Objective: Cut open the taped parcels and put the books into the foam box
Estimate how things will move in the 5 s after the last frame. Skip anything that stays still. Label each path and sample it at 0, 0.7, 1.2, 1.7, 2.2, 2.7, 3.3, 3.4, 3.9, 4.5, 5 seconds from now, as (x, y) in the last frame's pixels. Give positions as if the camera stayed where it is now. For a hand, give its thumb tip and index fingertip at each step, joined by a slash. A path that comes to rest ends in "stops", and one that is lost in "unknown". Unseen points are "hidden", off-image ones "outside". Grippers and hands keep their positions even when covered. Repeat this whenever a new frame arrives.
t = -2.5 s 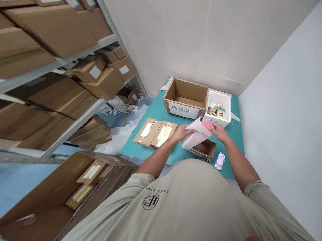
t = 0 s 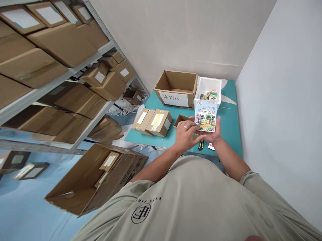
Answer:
small picture book with pink back cover: (206, 116) (193, 111) (161, 92) (142, 86) (137, 85) (146, 80) (164, 78) (166, 78) (169, 79) (168, 78) (167, 77)
left hand: (206, 136)/(199, 131) (201, 125)/(198, 120) (183, 116)/(183, 110) (182, 119)/(181, 112) (178, 117)/(178, 113) (169, 103)/(170, 110) (176, 104)/(176, 111) (177, 104)/(177, 111) (178, 104)/(178, 111) (177, 104)/(177, 112) (196, 126)/(197, 116)
right hand: (217, 114)/(197, 113) (212, 114)/(195, 113) (200, 111)/(193, 107) (191, 106)/(185, 104) (187, 105)/(181, 104) (193, 105)/(187, 102) (200, 105)/(193, 102) (200, 105)/(193, 102) (202, 103)/(195, 101) (201, 103)/(194, 101) (199, 103)/(188, 105)

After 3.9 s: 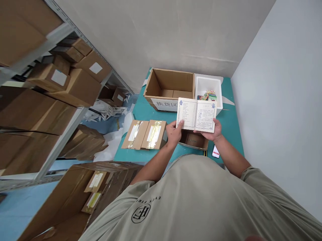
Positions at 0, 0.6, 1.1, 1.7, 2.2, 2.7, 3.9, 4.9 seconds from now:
small picture book with pink back cover: (196, 115) (195, 115) (198, 116) (191, 123) (204, 98) stops
small opened cardboard box: (194, 140) (194, 140) (194, 140) (194, 140) (194, 139) (194, 140) (192, 130) (193, 122)
left hand: (185, 119)/(183, 124) (183, 118)/(181, 125) (206, 141)/(206, 130) (192, 128)/(189, 128) (183, 134)/(182, 132) (181, 136)/(177, 134) (178, 132)/(181, 127) (183, 125)/(184, 126)
right hand: (211, 115)/(200, 111) (210, 115)/(200, 112) (208, 116)/(193, 116) (194, 133)/(197, 131) (218, 105)/(220, 105) (207, 134)/(210, 134) (201, 131)/(202, 132) (207, 122)/(207, 121)

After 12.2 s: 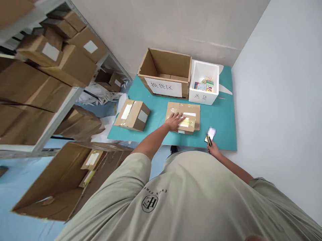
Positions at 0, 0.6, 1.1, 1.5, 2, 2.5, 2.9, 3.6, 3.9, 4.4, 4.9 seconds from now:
yellow and black utility knife: (209, 140) (202, 128) (180, 119) (180, 122) (177, 122) (175, 122) (175, 123) (179, 122) (179, 122) (186, 125) (199, 126)
left hand: (179, 132)/(185, 117) (163, 137)/(161, 135) (175, 125)/(171, 129) (177, 127)/(171, 132) (178, 128)/(172, 133) (175, 128)/(170, 133) (174, 128)/(170, 133) (178, 134)/(177, 119) (175, 131)/(183, 118) (174, 132)/(182, 118) (173, 132)/(180, 117)
right hand: (206, 144)/(206, 142) (199, 131)/(201, 132) (182, 122)/(182, 120) (182, 123)/(183, 122) (179, 124)/(179, 121) (179, 124)/(175, 120) (182, 125)/(176, 121) (185, 125)/(179, 121) (185, 125)/(179, 121) (191, 127)/(187, 124) (206, 128)/(200, 125)

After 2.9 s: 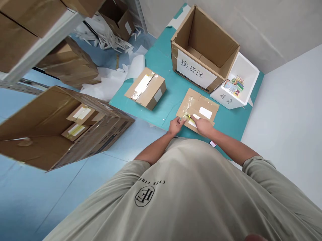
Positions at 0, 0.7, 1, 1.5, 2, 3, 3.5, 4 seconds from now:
yellow and black utility knife: (190, 117) (194, 117) (195, 118) (200, 124) (212, 129) (212, 132) (213, 135) (209, 134)
left hand: (186, 120)/(179, 123) (188, 128)/(191, 112) (185, 123)/(198, 113) (184, 124)/(197, 112) (182, 123)/(195, 111) (198, 124)/(203, 117) (197, 122)/(204, 118) (195, 123)/(202, 117)
right hand: (197, 123)/(191, 115) (200, 124)/(194, 116) (200, 124)/(194, 116) (205, 128)/(201, 122) (219, 135)/(212, 128) (216, 139)/(211, 131) (212, 138)/(213, 132) (208, 135)/(210, 129)

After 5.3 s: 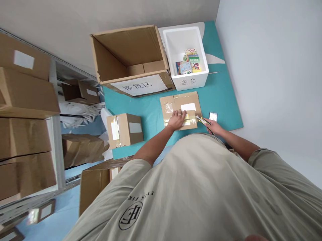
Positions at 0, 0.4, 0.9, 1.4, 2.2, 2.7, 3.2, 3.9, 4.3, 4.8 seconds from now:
yellow and black utility knife: (203, 120) (204, 121) (203, 121) (203, 120) (204, 121) (203, 118) (202, 117) (204, 113) (205, 110) (209, 115)
left hand: (184, 120)/(185, 110) (184, 120)/(185, 111) (183, 119)/(185, 111) (182, 118)/(184, 110) (184, 118)/(183, 110) (181, 118)/(184, 111) (180, 117)/(183, 110) (182, 118)/(185, 111) (183, 118)/(186, 113) (188, 123)/(188, 120)
right hand: (202, 123)/(202, 118) (203, 122)/(203, 119) (202, 123)/(202, 118) (203, 122)/(201, 118) (205, 123)/(202, 118) (208, 123)/(199, 118) (208, 121)/(199, 117) (210, 117)/(199, 114) (210, 114)/(203, 110) (215, 118)/(208, 114)

